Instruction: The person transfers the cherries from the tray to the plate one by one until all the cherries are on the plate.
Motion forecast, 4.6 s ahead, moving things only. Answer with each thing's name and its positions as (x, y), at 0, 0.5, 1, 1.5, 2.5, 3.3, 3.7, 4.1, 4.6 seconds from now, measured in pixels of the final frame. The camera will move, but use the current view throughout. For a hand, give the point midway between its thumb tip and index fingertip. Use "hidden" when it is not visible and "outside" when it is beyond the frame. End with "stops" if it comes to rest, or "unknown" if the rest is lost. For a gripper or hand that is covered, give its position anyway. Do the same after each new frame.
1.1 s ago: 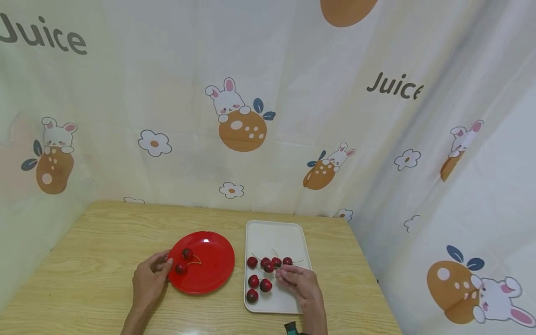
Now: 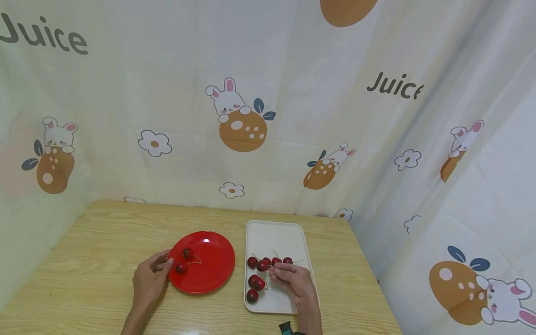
pair of red cherries with joined stems: (260, 274) (256, 273) (250, 271) (242, 269) (230, 270) (222, 270) (220, 269) (219, 270) (216, 271)
right hand: (283, 263) (279, 263) (272, 260) (265, 257) (253, 258) (246, 258) (244, 257) (242, 257) (238, 258)

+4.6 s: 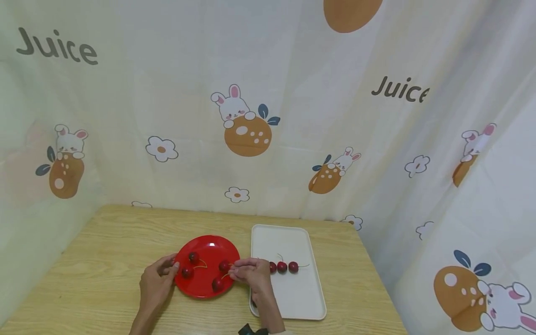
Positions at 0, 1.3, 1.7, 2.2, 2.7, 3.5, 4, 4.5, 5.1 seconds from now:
pair of red cherries with joined stems: (221, 275) (213, 273) (209, 273) stops
right hand: (244, 263) (234, 260) (231, 259) (228, 258) (228, 259) (232, 259) (233, 260) (236, 258) (243, 257)

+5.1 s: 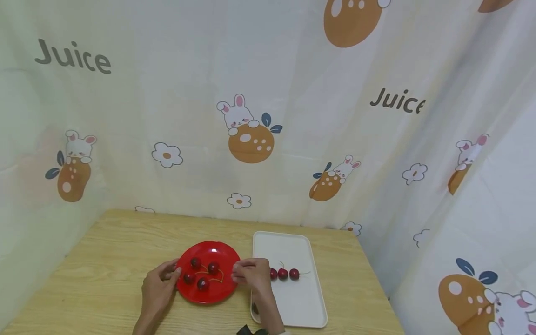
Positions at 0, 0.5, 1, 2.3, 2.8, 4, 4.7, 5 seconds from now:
pair of red cherries with joined stems: (255, 306) (255, 306) (255, 306) (255, 306) (260, 300) (260, 297) (261, 294) (260, 292)
right hand: (244, 262) (263, 261) (278, 265) (284, 285) stops

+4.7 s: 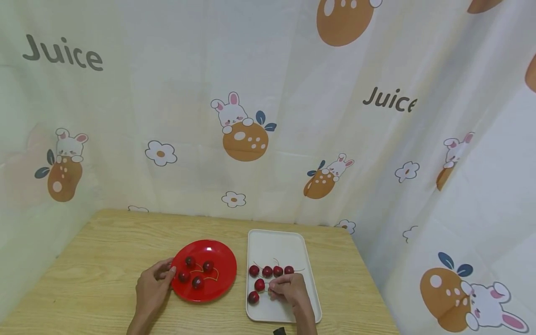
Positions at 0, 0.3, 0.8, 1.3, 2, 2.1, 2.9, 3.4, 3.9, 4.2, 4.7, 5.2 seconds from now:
pair of red cherries with joined stems: (256, 291) (256, 290) (256, 288) (256, 287) (254, 287) (254, 286) (246, 282) (240, 280) (234, 280) (229, 279) (223, 279) (220, 278)
right hand: (279, 281) (278, 281) (278, 279) (278, 279) (277, 279) (277, 278) (269, 275) (264, 273) (258, 273) (253, 271) (247, 270) (244, 268)

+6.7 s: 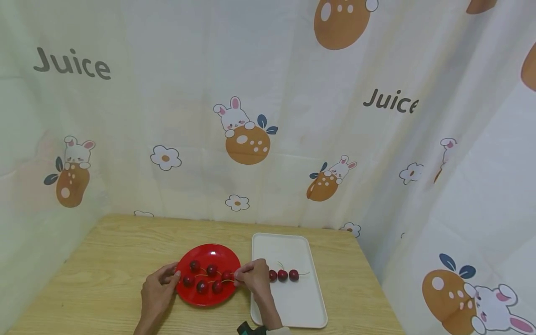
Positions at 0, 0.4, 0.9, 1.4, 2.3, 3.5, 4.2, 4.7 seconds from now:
right hand: (245, 270) (245, 270) (245, 270) (247, 268) (255, 267) (296, 257) (315, 260) (320, 263)

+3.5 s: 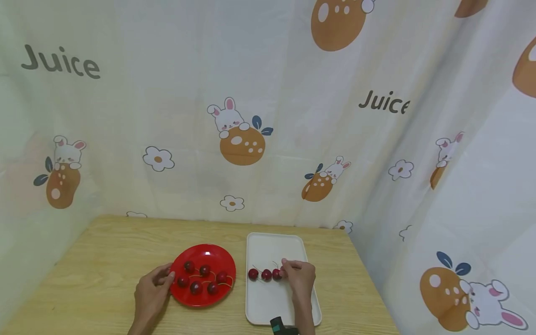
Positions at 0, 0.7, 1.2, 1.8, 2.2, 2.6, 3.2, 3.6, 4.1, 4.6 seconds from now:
right hand: (292, 258) (311, 261) (315, 264) (313, 267) (310, 266) (309, 266) (309, 270) (310, 270) (309, 268) (307, 267)

